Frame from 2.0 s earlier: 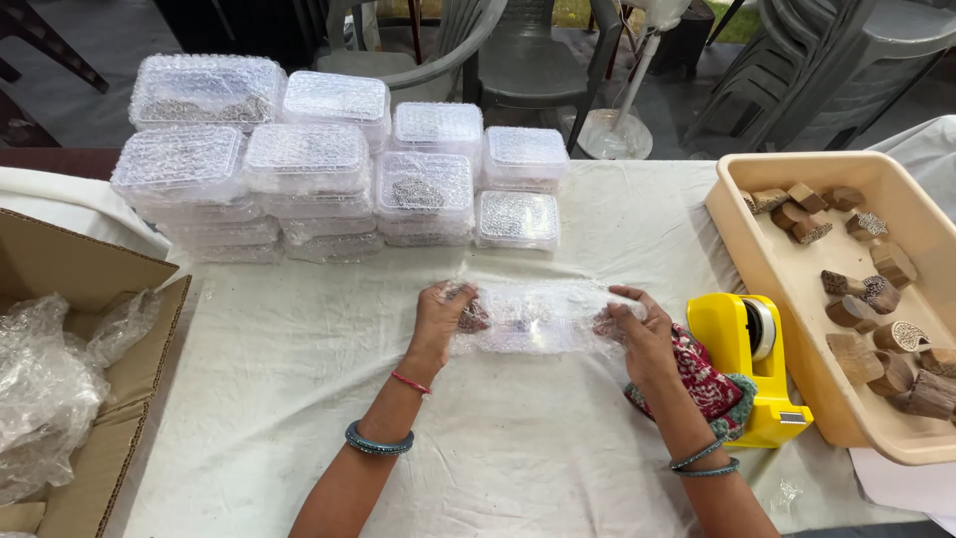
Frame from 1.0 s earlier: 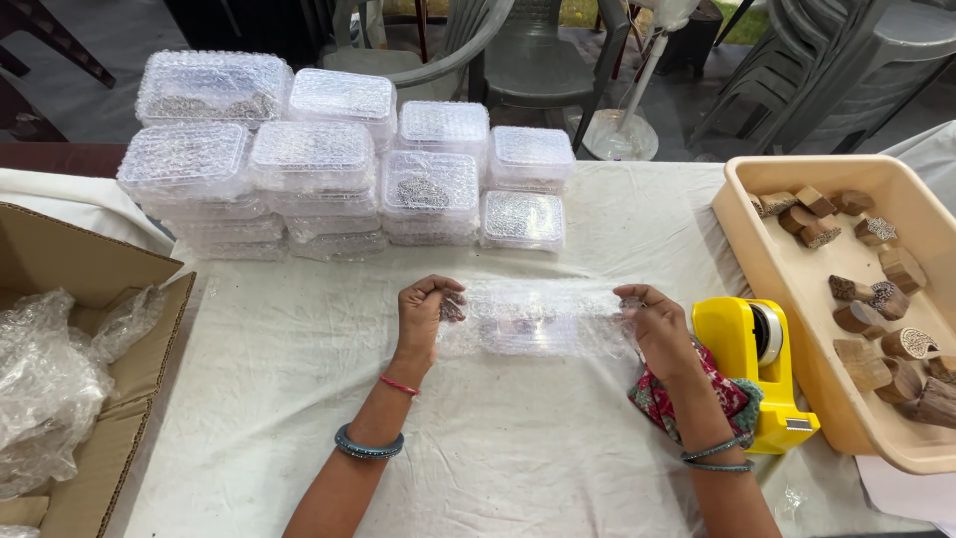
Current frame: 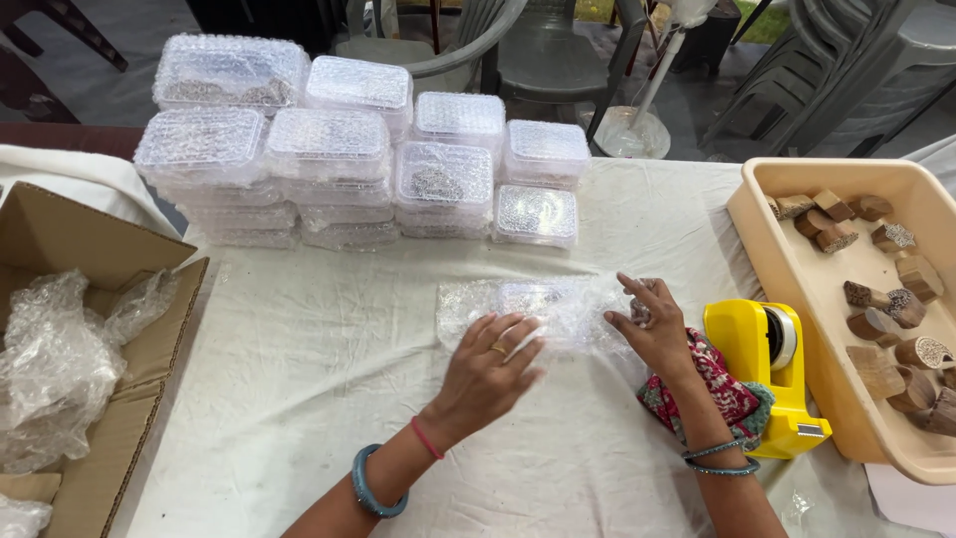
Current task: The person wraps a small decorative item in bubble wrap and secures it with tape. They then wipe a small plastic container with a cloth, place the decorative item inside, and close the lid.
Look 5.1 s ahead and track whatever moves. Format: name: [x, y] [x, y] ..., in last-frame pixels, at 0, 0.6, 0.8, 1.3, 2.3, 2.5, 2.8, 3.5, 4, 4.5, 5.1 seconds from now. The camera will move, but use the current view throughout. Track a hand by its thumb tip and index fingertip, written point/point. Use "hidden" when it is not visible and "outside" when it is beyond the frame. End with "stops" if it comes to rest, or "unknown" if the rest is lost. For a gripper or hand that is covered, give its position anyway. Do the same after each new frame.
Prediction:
small plastic container in bubble wrap: [538, 312] [540, 316] [539, 318] [541, 318] [537, 316] [538, 315] [540, 315] [537, 326] [536, 330] [530, 335] [525, 329]
left hand: [541, 371]/[542, 339] [471, 291]/[467, 258] [461, 286]/[471, 271] [478, 311]/[485, 270] [492, 316]/[493, 303] [495, 321]/[487, 312] [496, 349]/[469, 329] [491, 311]/[486, 301] [480, 305]/[492, 298] [482, 302]/[477, 302] [461, 288]/[454, 286]
right hand: [606, 317]/[617, 272] [593, 330]/[611, 275] [591, 337]/[605, 281] [604, 324]/[607, 315] [615, 319]/[613, 309] [615, 313]/[614, 312] [616, 310]/[617, 314] [583, 319]/[583, 313] [581, 320]/[589, 319] [572, 340]/[574, 333] [589, 311]/[590, 318]

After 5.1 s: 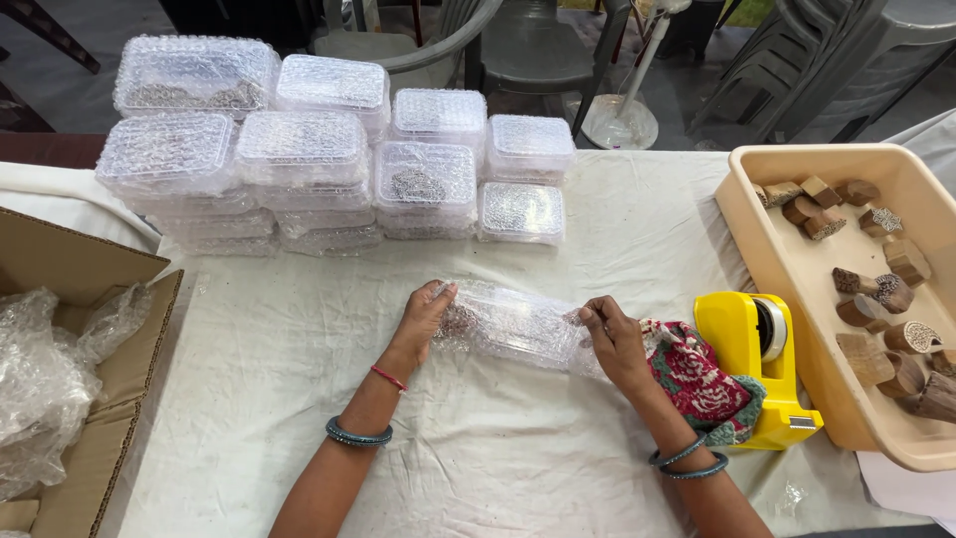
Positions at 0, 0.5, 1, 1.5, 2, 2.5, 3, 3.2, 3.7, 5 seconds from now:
left hand: [454, 286]/[447, 285] [458, 291]/[451, 288] [512, 358]/[521, 328] [528, 342]/[521, 301] [528, 345]/[528, 307] [530, 343]/[529, 306] [530, 343]/[529, 307] [531, 343]/[530, 306] [533, 346]/[529, 306] [542, 360]/[535, 308]
right hand: [584, 308]/[585, 315] [577, 308]/[582, 313] [576, 310]/[581, 312] [577, 311]/[580, 310] [612, 334]/[612, 315] [572, 410]/[603, 334] [610, 339]/[623, 333] [618, 354]/[646, 313] [533, 344]/[553, 300] [540, 357]/[566, 304]

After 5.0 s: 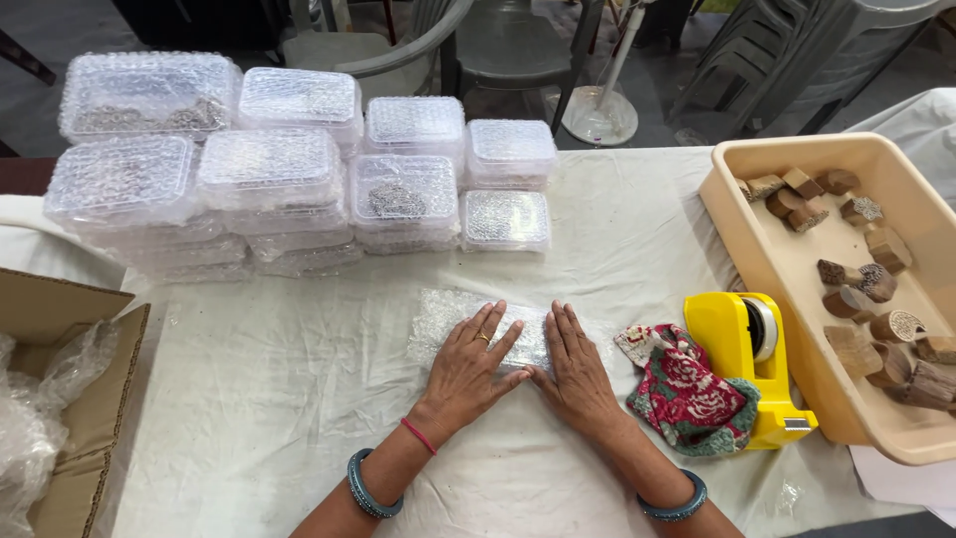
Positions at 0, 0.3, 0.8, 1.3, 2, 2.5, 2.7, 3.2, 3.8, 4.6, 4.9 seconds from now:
strip of clear tape: hidden hidden hidden hidden hidden hidden [783, 371] [799, 416] [789, 428] [681, 375] [575, 345]
right hand: [528, 369]/[552, 312] [531, 373]/[570, 314] [546, 387]/[581, 330] [577, 370]/[597, 329] [794, 390]/[786, 383] [788, 393]/[782, 388] [800, 387]/[791, 391] [810, 430]/[803, 433] [791, 432]/[789, 439] [701, 382]/[684, 377] [599, 349]/[584, 336]

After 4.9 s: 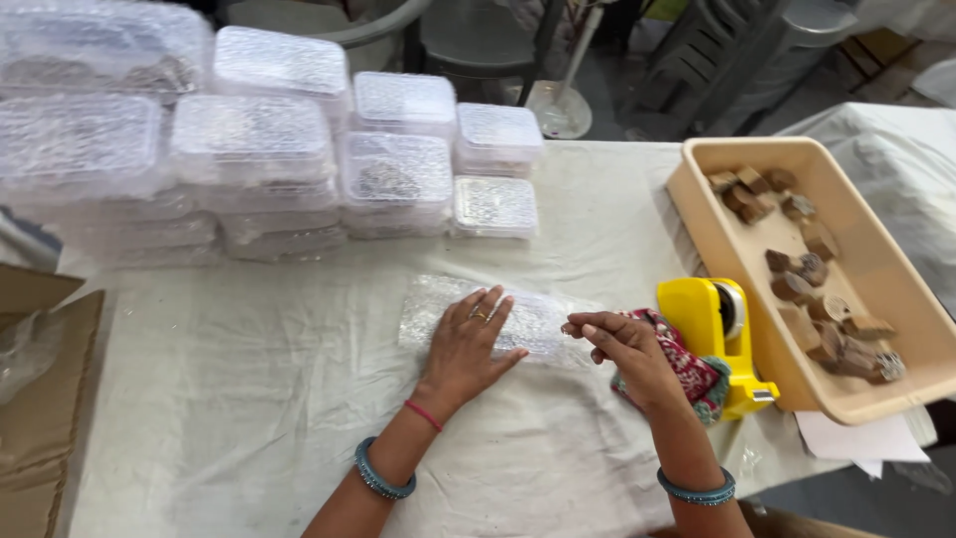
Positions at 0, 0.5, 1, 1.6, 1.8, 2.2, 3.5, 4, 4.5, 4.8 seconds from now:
small plastic container in bubble wrap: [514, 323] [507, 325] [506, 325] [506, 323] [508, 325] [509, 323] [499, 324] [486, 325] stops
strip of clear tape: [565, 327] [522, 308] [519, 303] [514, 298] [512, 300] hidden hidden hidden hidden hidden
left hand: [524, 351]/[506, 297] [525, 352]/[506, 299] [525, 353]/[512, 301] [525, 350]/[513, 304] [526, 350]/[511, 304] [527, 351]/[514, 305] [476, 308]/[465, 266] [447, 315]/[448, 263] [433, 300]/[444, 293] [444, 351]/[421, 298]
right hand: [588, 331]/[572, 319] [541, 308]/[528, 300] [536, 304]/[523, 297] [514, 289]/[522, 292] [512, 293]/[528, 294] [525, 280]/[539, 268] [524, 343]/[515, 315] [482, 323]/[478, 300] [470, 312]/[466, 295] [467, 311]/[468, 301]

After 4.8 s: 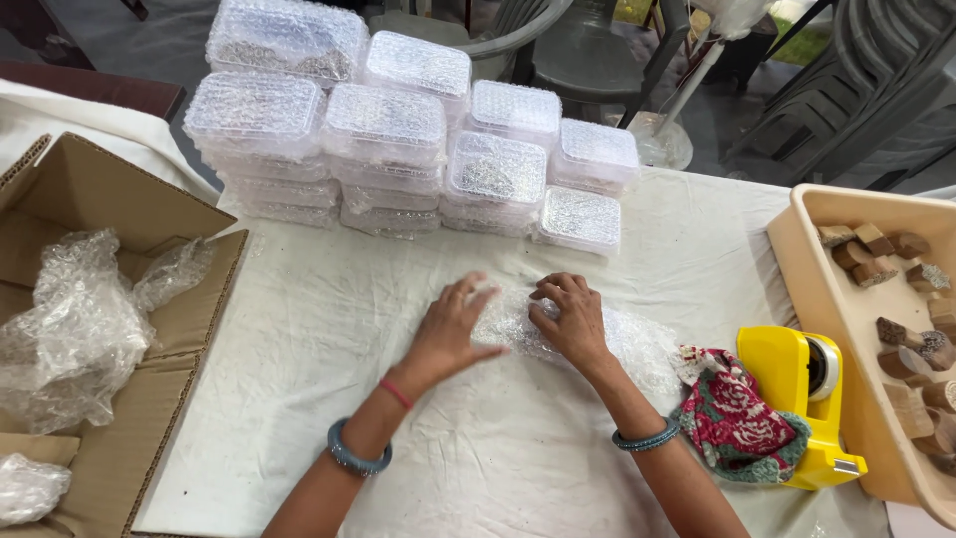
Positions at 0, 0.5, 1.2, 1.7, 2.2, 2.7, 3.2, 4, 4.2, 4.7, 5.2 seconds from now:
small plastic container in bubble wrap: [553, 330] [558, 332] [557, 334] [557, 334] [560, 331] [564, 332] [574, 337] stops
left hand: [506, 340]/[494, 287] [515, 325]/[509, 319] [514, 327]/[510, 320] [507, 318]/[496, 274] [503, 310]/[491, 298] [522, 301]/[517, 295] [545, 320]/[537, 300] [547, 359]/[555, 320] [525, 330]/[517, 297] [565, 361]/[548, 303] [559, 364]/[550, 309]
right hand: [533, 309]/[535, 300] [522, 310]/[532, 299] [522, 327]/[527, 303] [526, 327]/[528, 301] [524, 328]/[526, 315] [537, 314]/[540, 300] [568, 302]/[564, 281] [560, 307]/[569, 310] [559, 310]/[570, 317] [569, 316]/[562, 303] [565, 320]/[559, 306]

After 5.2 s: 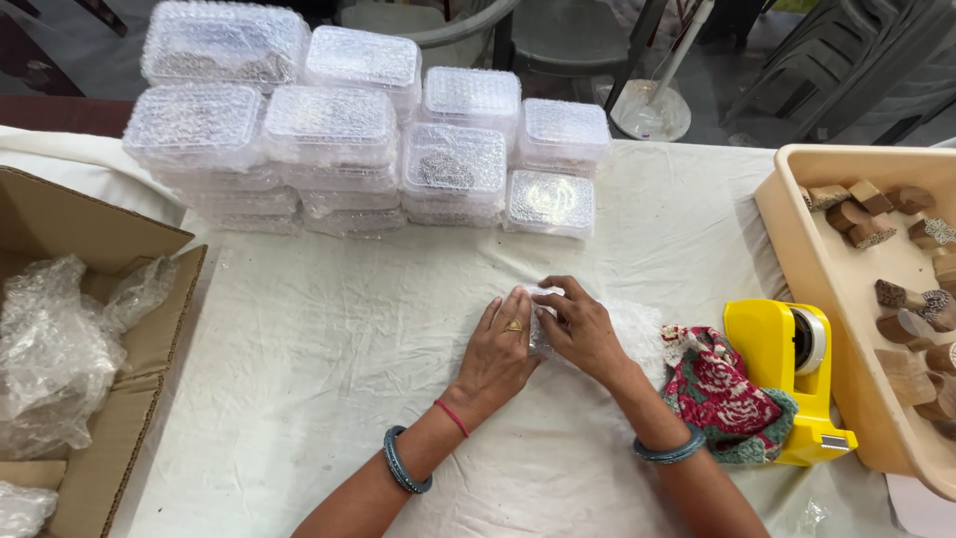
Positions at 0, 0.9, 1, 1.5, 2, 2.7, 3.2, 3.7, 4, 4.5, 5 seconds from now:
small plastic container in bubble wrap: [562, 332] [570, 327] [571, 326] [572, 325] [580, 322] [577, 322] [575, 320] [574, 318] [576, 319] [576, 318] [577, 326]
strip of clear tape: hidden hidden hidden hidden hidden hidden [834, 380] [835, 440] [826, 438] [830, 441] [845, 460]
left hand: [542, 357]/[527, 301] [545, 352]/[527, 295] [542, 352]/[529, 295] [539, 352]/[535, 302] [544, 350]/[538, 299] [539, 353]/[533, 301] [539, 351]/[533, 299] [538, 349]/[533, 297] [537, 348]/[533, 296] [541, 348]/[544, 298] [546, 352]/[554, 310]
right hand: [543, 312]/[536, 298] [544, 329]/[540, 297] [547, 333]/[537, 308] [558, 334]/[553, 317] [809, 398]/[815, 384] [829, 412]/[825, 409] [850, 406]/[847, 410] [840, 452]/[831, 457] [827, 447]/[824, 453] [832, 446]/[830, 449] [845, 473]/[844, 478]

